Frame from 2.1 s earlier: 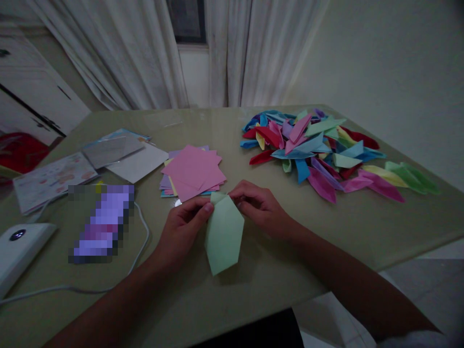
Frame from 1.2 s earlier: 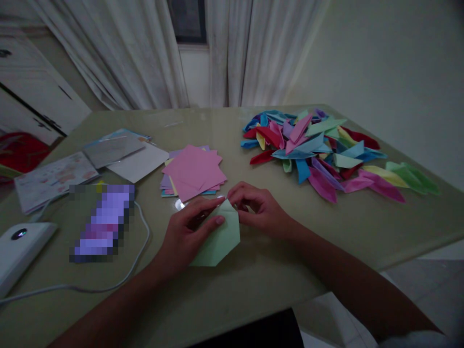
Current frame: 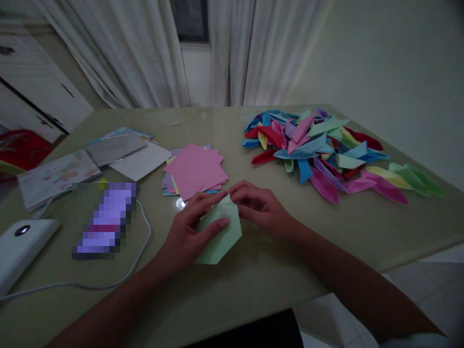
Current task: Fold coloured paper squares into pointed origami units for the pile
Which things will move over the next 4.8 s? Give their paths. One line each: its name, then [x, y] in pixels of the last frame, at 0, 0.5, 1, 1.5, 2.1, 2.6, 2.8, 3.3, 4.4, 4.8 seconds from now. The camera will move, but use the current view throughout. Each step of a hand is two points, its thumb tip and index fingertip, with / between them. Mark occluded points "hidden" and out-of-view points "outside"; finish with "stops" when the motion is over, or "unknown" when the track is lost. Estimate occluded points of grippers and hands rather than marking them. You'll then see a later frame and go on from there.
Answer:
light green origami paper: [220, 232] [219, 235] [220, 236] [218, 246] [222, 243] [220, 241] [221, 241] [219, 243] [225, 240] [227, 244]
left hand: [227, 220]/[227, 193] [222, 213]/[227, 200] [221, 211]/[227, 207] [224, 214]/[229, 216] [223, 215]/[227, 217] [221, 213]/[222, 214] [221, 213]/[223, 212] [220, 211]/[222, 213] [224, 210]/[224, 208] [225, 212]/[225, 218]
right hand: [234, 210]/[228, 207] [234, 207]/[231, 210] [230, 207]/[231, 202] [229, 210]/[230, 202] [232, 211]/[228, 210] [229, 216]/[229, 206] [230, 214]/[232, 209] [228, 218]/[229, 209] [228, 207]/[227, 205] [229, 207]/[229, 207]

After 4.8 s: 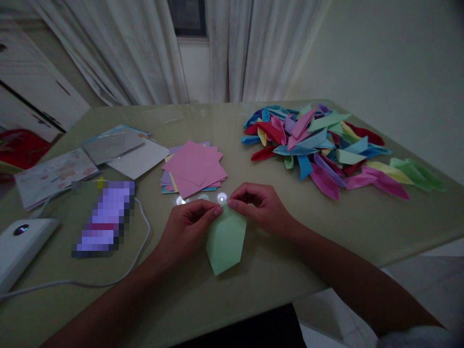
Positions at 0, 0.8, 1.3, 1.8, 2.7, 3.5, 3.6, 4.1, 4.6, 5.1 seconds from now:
light green origami paper: [226, 241] [232, 215] [237, 192] [233, 185] [222, 190] [232, 186] [229, 189] [229, 194] [227, 196] [223, 183]
left hand: [224, 209]/[224, 215] [236, 225]/[234, 217] [227, 214]/[220, 186] [218, 207]/[214, 197] [198, 185]/[197, 191] [216, 206]/[197, 168] [214, 204]/[201, 169] [210, 201]/[213, 187] [209, 201]/[213, 198] [203, 197]/[204, 191]
right hand: [228, 204]/[228, 204] [239, 184]/[241, 189] [253, 169]/[255, 176] [252, 169]/[254, 174] [241, 180]/[241, 175] [235, 200]/[230, 192] [235, 204]/[229, 192] [243, 204]/[234, 200] [241, 204]/[229, 193] [241, 186]/[241, 177]

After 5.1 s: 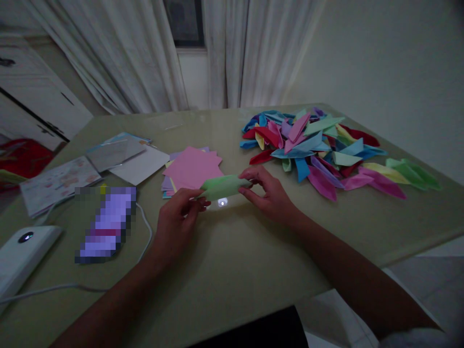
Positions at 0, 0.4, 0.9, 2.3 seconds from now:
right hand: [240, 189]/[240, 180] [238, 190]/[236, 186] [239, 186]/[238, 191] [237, 200]/[231, 192]

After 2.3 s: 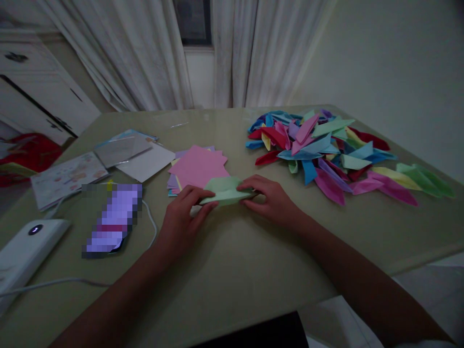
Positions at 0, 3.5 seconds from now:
light green origami paper: [223, 192] [235, 172]
left hand: [215, 202]/[215, 198] [120, 199]/[119, 194]
right hand: [243, 201]/[237, 193] [248, 181]/[249, 185]

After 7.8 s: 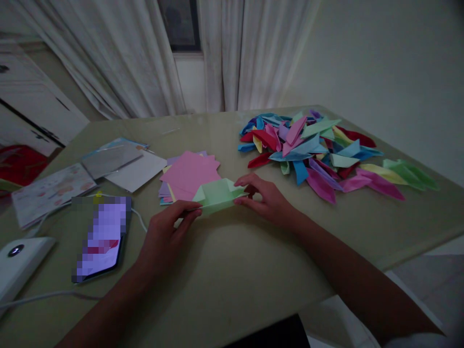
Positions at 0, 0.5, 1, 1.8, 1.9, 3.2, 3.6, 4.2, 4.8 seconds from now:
light green origami paper: [218, 195] [217, 195] [214, 195] [214, 198] [214, 198] [215, 199] [213, 198] [206, 191] [215, 205]
left hand: [199, 211]/[200, 211] [201, 211]/[201, 211] [198, 212]/[200, 209] [197, 209]/[199, 208] [196, 210]/[191, 205] [200, 210]/[197, 209] [201, 210]/[197, 195] [199, 209]/[197, 211] [203, 216]/[203, 206]
right hand: [235, 202]/[235, 189] [236, 201]/[232, 199] [238, 198]/[238, 200] [237, 200]/[235, 201] [237, 199]/[234, 200] [231, 201]/[233, 204] [230, 208]/[228, 193] [231, 198]/[234, 181] [237, 208]/[223, 208]

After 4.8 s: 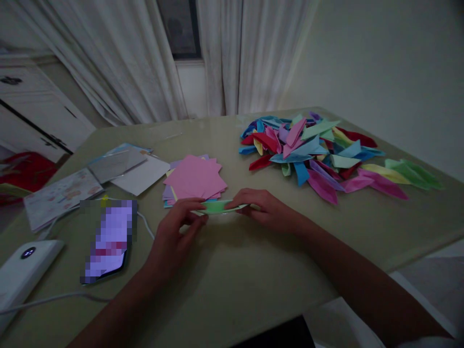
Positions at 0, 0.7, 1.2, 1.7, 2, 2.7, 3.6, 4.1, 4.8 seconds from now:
left hand: [206, 218]/[206, 208] [206, 212]/[214, 211] [203, 212]/[207, 210] [205, 214]/[207, 208] [205, 215]/[208, 210] [203, 220]/[217, 213] [210, 217]/[214, 212] [207, 218]/[213, 213] [207, 217]/[210, 219]
right hand: [239, 210]/[225, 210] [236, 205]/[228, 209] [233, 204]/[228, 208] [231, 207]/[228, 200] [231, 214]/[226, 202] [234, 208]/[228, 207] [230, 210]/[228, 212] [231, 215]/[225, 207] [234, 209]/[230, 207]

